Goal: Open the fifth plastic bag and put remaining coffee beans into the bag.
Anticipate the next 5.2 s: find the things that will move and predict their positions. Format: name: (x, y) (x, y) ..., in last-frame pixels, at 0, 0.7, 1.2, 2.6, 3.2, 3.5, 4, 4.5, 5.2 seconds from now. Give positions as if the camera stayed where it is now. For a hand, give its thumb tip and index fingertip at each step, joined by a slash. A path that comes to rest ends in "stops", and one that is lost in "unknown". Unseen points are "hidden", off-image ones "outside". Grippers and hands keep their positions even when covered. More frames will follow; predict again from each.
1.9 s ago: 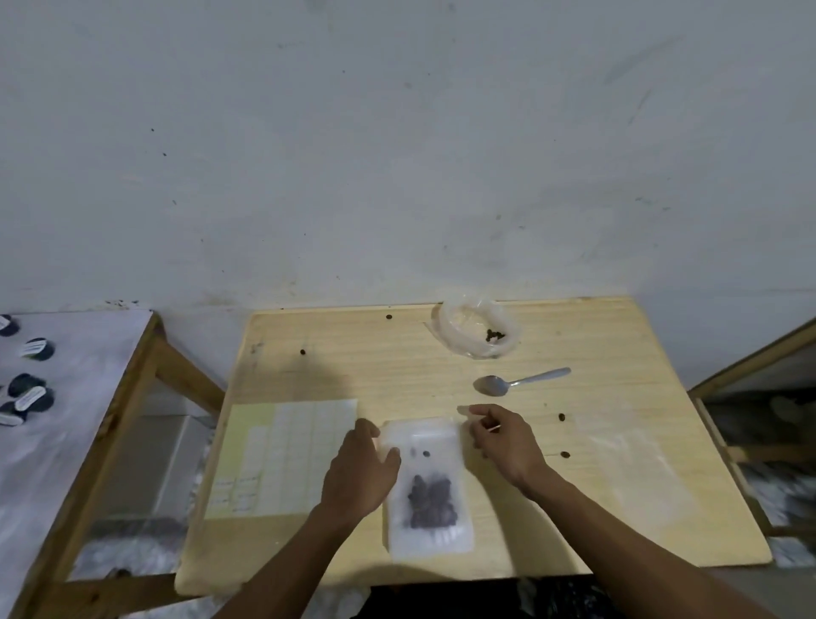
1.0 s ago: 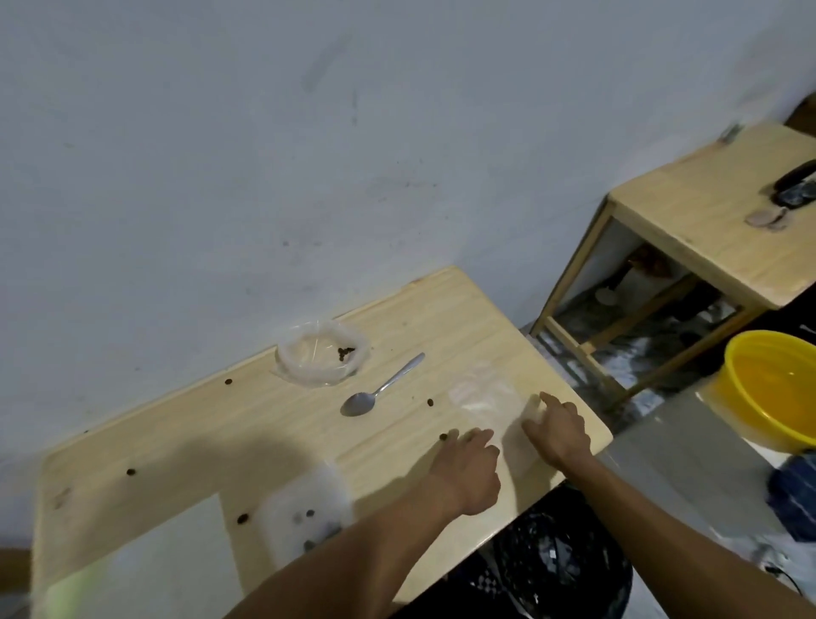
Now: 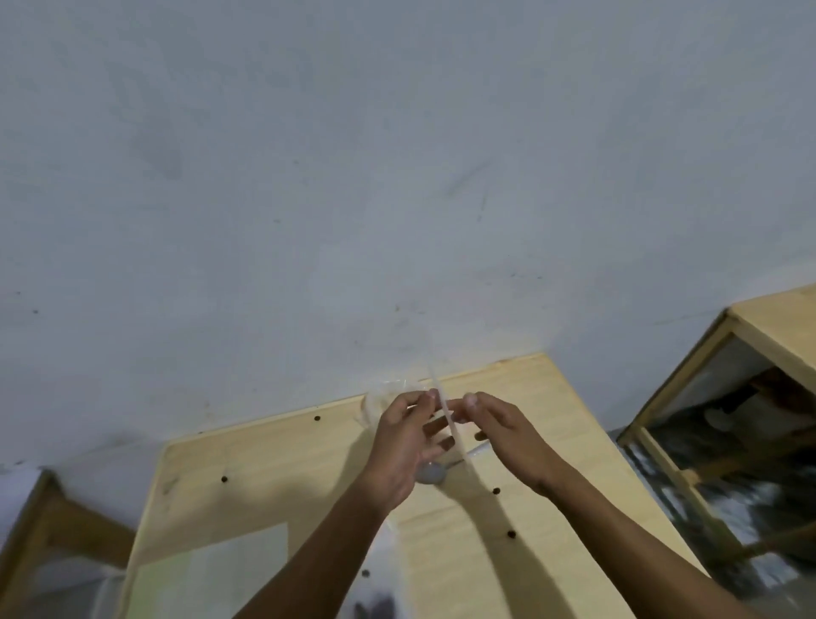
clear zip pouch: (449, 419) (411, 420) (407, 414) (401, 411) (397, 419) (380, 438) (363, 456) (369, 452) (384, 456)
metal spoon: (456, 462) (456, 462) (456, 462) (456, 462) (456, 462) (456, 462) (449, 465) (449, 383) (448, 388)
left hand: (434, 396)/(439, 399) (403, 398)/(407, 407) (401, 415)/(407, 421) (386, 431)/(390, 395) (409, 431)/(392, 381) (392, 433)/(374, 394) (384, 443)/(372, 410) (392, 444)/(388, 412) (407, 455)/(405, 420)
right hand: (464, 398)/(450, 418) (413, 412)/(412, 414) (416, 423)/(423, 426) (436, 414)/(397, 403) (412, 409)/(414, 413) (443, 411)/(435, 410) (463, 455)/(464, 454) (478, 398)/(465, 390) (478, 381)/(473, 379)

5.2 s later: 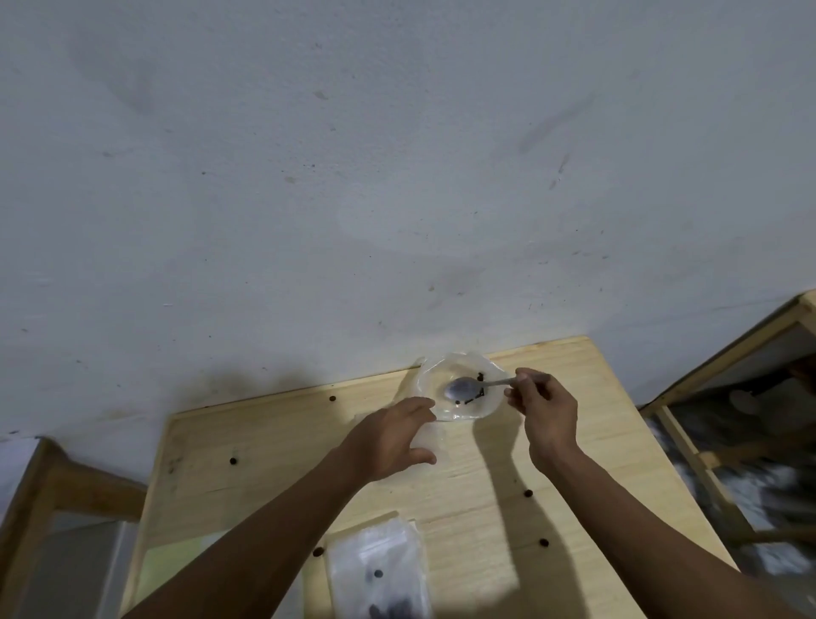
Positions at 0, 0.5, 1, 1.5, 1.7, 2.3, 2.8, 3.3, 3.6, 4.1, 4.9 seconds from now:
clear zip pouch: (411, 453) (406, 447) (419, 447) (423, 452) (421, 452) (423, 456) (415, 467) (415, 467) (410, 463) (413, 470) (413, 470)
metal spoon: (487, 384) (494, 386) (514, 409) (507, 414) (506, 416) (495, 416) (500, 406) (507, 407) (507, 413) (517, 403) (527, 388)
crumpled clear plastic bag: (459, 387) (459, 387) (474, 399) (466, 404) (464, 407) stops
small heap of coffee beans: (474, 389) (472, 396) (468, 406) (470, 411) (470, 413) (463, 413) (465, 399) (470, 406) (471, 412) (477, 400) (415, 478)
left hand: (437, 456)/(434, 413) (426, 451)/(429, 411) (449, 447)/(448, 409) (441, 460)/(435, 416) (443, 461)/(434, 422) (446, 468)/(438, 427) (438, 462)/(421, 417) (442, 460)/(427, 405) (438, 446)/(417, 403) (444, 456)/(423, 401) (447, 459)/(424, 409)
right hand: (522, 378)/(517, 375) (517, 397)/(497, 388) (546, 404)/(535, 404) (538, 411)/(528, 408) (538, 408)/(527, 407) (521, 410)/(513, 407) (527, 405)/(520, 400) (532, 401)/(523, 399) (534, 406)/(525, 403) (544, 396)/(534, 393) (555, 379)/(543, 376)

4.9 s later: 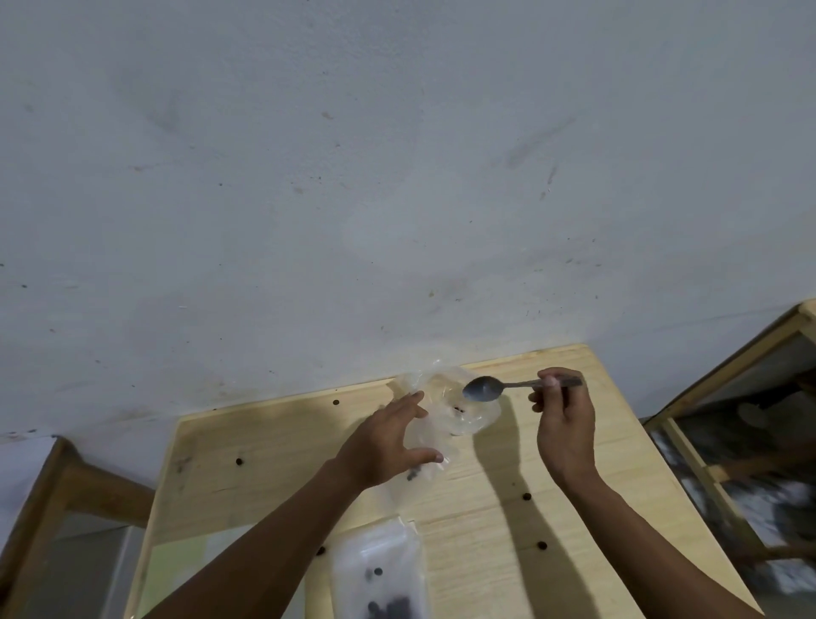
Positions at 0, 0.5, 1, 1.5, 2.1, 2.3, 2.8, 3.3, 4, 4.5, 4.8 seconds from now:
clear zip pouch: (413, 470) (411, 478) (410, 480) (412, 478) (417, 481) (411, 477) (419, 457) (426, 427) (426, 429) (441, 430) (431, 435)
metal spoon: (519, 384) (496, 408) (485, 405) (496, 435) (499, 411) (492, 415) (483, 398) (494, 372) (517, 402) (495, 398) (524, 385)
crumpled clear plastic bag: (454, 398) (454, 398) (459, 402) (472, 431) (474, 404) (467, 399) (458, 391) (454, 360) (450, 382) stops
small heap of coffee beans: (413, 472) (404, 486) (412, 481) hidden hidden hidden hidden (451, 403) (442, 421) (436, 434) (432, 442)
left hand: (446, 458)/(424, 411) (439, 468)/(421, 416) (446, 470)/(435, 426) (457, 470)/(446, 435) (463, 478)/(451, 444) (455, 466)/(441, 433) (447, 447)/(430, 412) (448, 420)/(428, 385) (455, 430)/(439, 384) (459, 423)/(436, 377) (448, 427)/(417, 387)
right hand: (550, 381)/(538, 378) (516, 412)/(502, 408) (504, 415)/(487, 407) (518, 435)/(509, 437) (511, 399)/(504, 408) (517, 409)/(509, 417) (511, 402)/(503, 405) (520, 378)/(512, 378) (560, 390)/(542, 397) (516, 391)/(498, 390) (568, 363)/(536, 368)

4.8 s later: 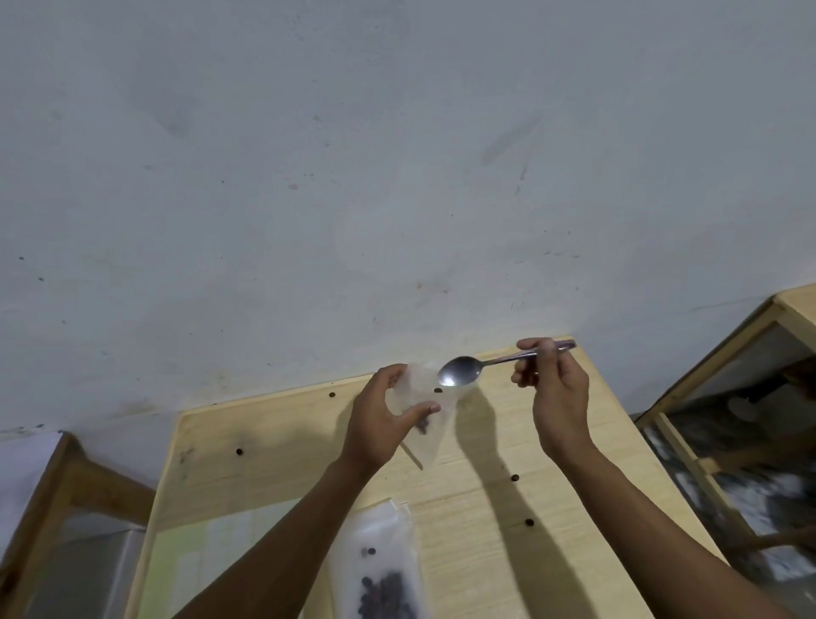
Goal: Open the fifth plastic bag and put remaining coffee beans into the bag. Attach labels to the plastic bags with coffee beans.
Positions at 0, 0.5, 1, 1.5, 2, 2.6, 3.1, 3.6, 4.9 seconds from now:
clear zip pouch: (421, 416) (416, 440) (422, 448) (422, 445) (423, 456) (407, 486) (399, 498) (378, 539) outside
metal spoon: (502, 360) (531, 441) (516, 446) (542, 439) stops
small heap of coffee beans: (422, 422) (419, 452) (424, 452) (420, 440) (424, 447) (409, 497) (403, 500) (384, 542) outside
left hand: (437, 407)/(408, 372) (426, 436)/(395, 399) (434, 433)/(401, 396) (423, 406)/(393, 393) (395, 408)/(392, 413) (391, 434)/(390, 442) (361, 441)/(362, 450) (331, 500)/(340, 498) outside
right hand: (545, 342)/(517, 348) (571, 433)/(549, 440) (539, 435)/(537, 431) (441, 421)/(428, 413) (438, 403)/(443, 414) (409, 440)/(415, 446) (409, 434)/(417, 442) (391, 465)/(399, 483) outside

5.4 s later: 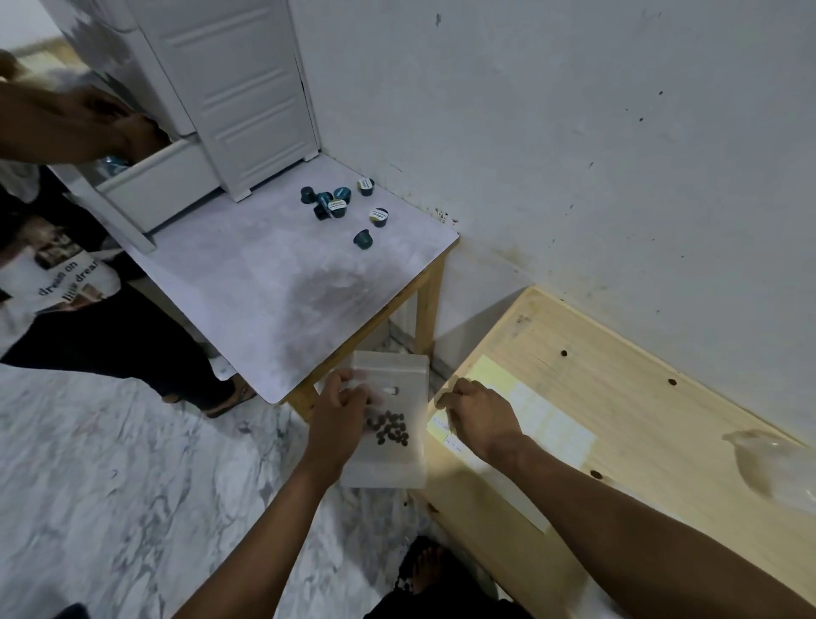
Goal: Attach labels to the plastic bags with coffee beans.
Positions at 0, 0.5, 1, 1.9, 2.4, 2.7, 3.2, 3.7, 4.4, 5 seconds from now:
clear zip pouch: (388, 420) (439, 408) (596, 432) (628, 424) (632, 424) (629, 427) (624, 436) (600, 415) (605, 367) (598, 370)
small heap of coffee beans: (390, 428) (439, 417) (590, 438) (618, 446) (619, 447) (614, 453) (606, 463) (576, 448) (588, 387) (585, 385)
small white label: hidden (512, 392) (595, 383) (617, 385) (624, 385) (626, 391) (621, 398) (599, 393) (606, 352) (603, 353)
left hand: (366, 390)/(364, 376) (417, 372)/(422, 359) (589, 376)/(598, 372) (620, 377)/(614, 366) (636, 383)/(631, 367) (634, 384)/(631, 373) (622, 391)/(626, 383) (570, 403)/(574, 387) (565, 353)/(570, 347) (623, 506)/(609, 488)
right hand: (457, 411)/(439, 401) (522, 397)/(514, 398) (630, 392)/(610, 390) (653, 388)/(707, 352) (656, 391)/(644, 391) (656, 391)/(649, 421) (650, 401)/(654, 436) (626, 429)/(630, 433) (638, 387)/(643, 370) (681, 532)/(702, 531)

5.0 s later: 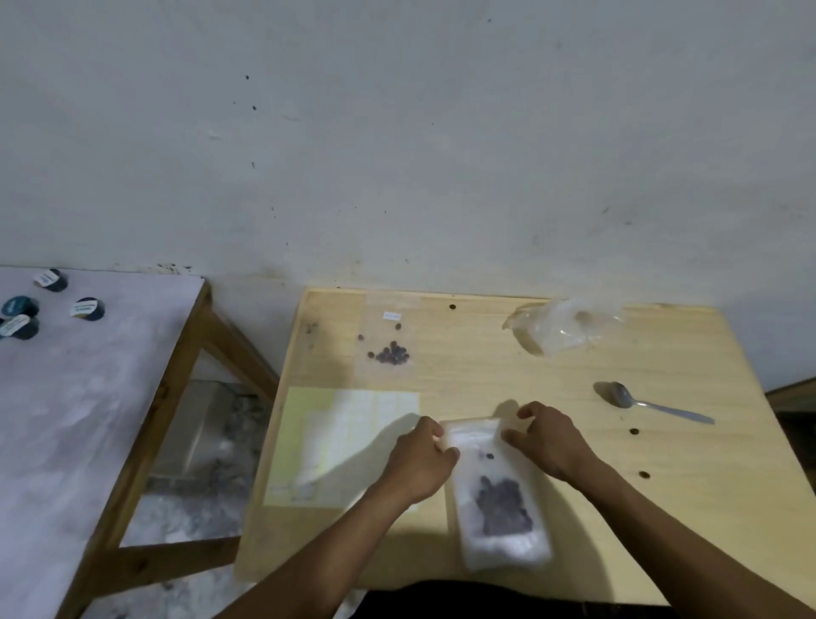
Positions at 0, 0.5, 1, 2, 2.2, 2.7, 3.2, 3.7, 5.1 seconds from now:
zip pouch filled with coffee beans: (496, 493) (457, 485) (244, 519) (209, 542) (264, 490) (359, 424) (372, 413) (399, 372) (395, 334)
small white label: hidden hidden hidden hidden (281, 435) (348, 387) (361, 377) (395, 343) (396, 311)
left hand: (456, 445)/(444, 435) (423, 426)/(425, 443) (192, 496)/(200, 492) (151, 522)/(161, 515) (210, 460)/(225, 450) (317, 380)/(328, 377) (354, 365)/(349, 356) (358, 378)/(358, 355) (459, 451)/(456, 438)
right hand: (504, 430)/(520, 414) (477, 415)/(494, 429) (332, 451)/(341, 470) (295, 454)/(302, 458) (297, 426)/(288, 429) (353, 381)/(357, 382) (366, 372)/(382, 359) (436, 383)/(430, 367) (523, 451)/(532, 435)

